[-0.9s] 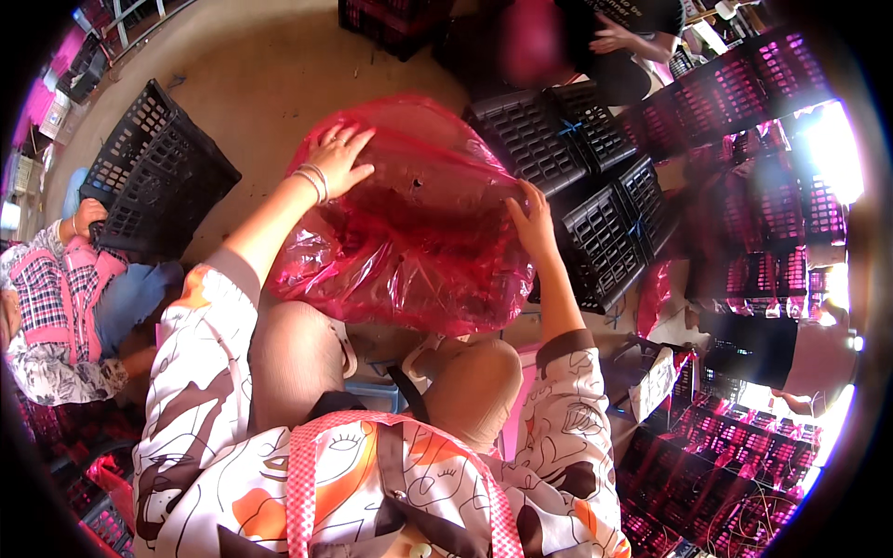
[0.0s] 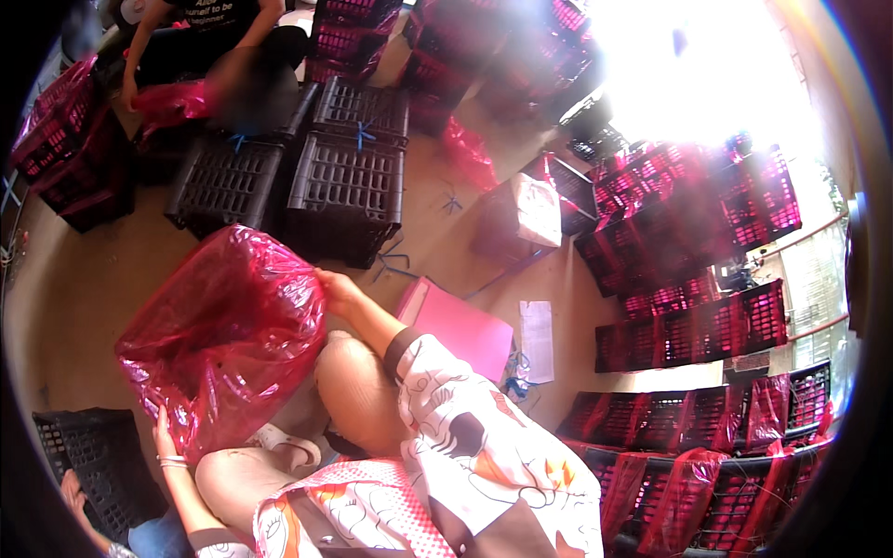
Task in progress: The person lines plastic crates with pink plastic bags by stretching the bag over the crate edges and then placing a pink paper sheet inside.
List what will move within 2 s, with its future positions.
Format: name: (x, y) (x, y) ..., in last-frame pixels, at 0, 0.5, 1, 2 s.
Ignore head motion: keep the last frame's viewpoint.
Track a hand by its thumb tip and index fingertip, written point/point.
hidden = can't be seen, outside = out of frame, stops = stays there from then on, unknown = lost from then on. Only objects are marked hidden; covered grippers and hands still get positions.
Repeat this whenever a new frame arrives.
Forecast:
plastic crate lined with pink bag: (226, 339) (239, 325) (218, 338) (210, 341)
left hand: (160, 407)/(168, 400) (151, 359)/(124, 342) (337, 309)/(317, 261) (311, 284)/(307, 274)
right hand: (312, 268)/(298, 272) (353, 283)/(339, 291) (352, 264)/(327, 281) (329, 269)/(333, 283)

